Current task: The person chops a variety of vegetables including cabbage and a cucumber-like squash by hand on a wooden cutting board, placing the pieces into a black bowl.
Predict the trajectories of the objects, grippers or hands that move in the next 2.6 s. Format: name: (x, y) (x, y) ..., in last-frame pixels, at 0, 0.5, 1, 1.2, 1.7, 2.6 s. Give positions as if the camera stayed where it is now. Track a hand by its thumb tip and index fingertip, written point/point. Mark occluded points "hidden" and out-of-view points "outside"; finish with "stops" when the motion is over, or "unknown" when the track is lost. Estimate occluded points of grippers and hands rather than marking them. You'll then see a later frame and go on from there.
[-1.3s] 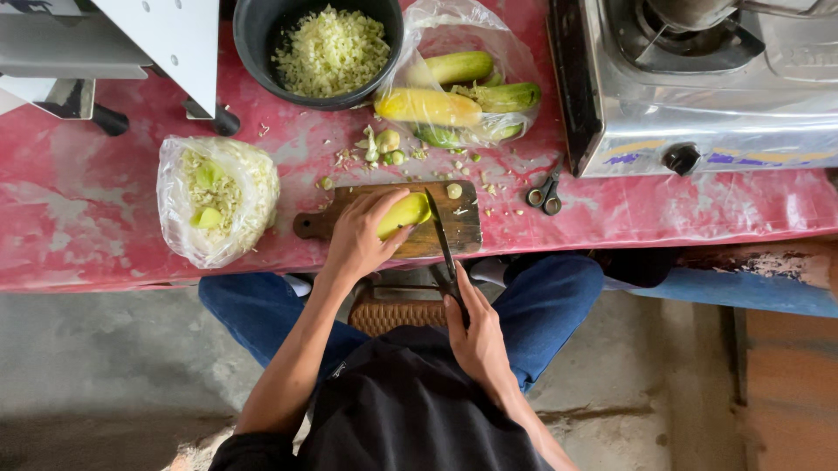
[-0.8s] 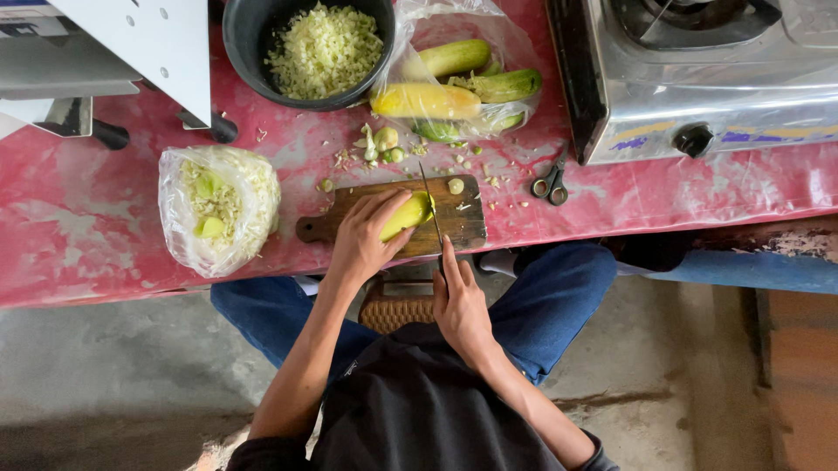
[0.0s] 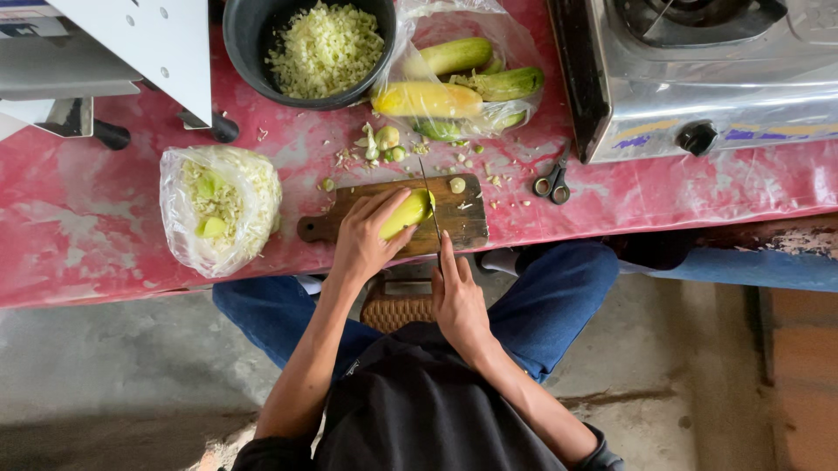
black-handled kitchen knife: (436, 228) (437, 222) (435, 228) (437, 230) (474, 232) (476, 237)
right hand: (435, 275)/(450, 234) (433, 256)/(447, 217) (435, 271)/(450, 232) (438, 271)/(450, 233) (467, 275)/(480, 245) (474, 283)/(485, 253)

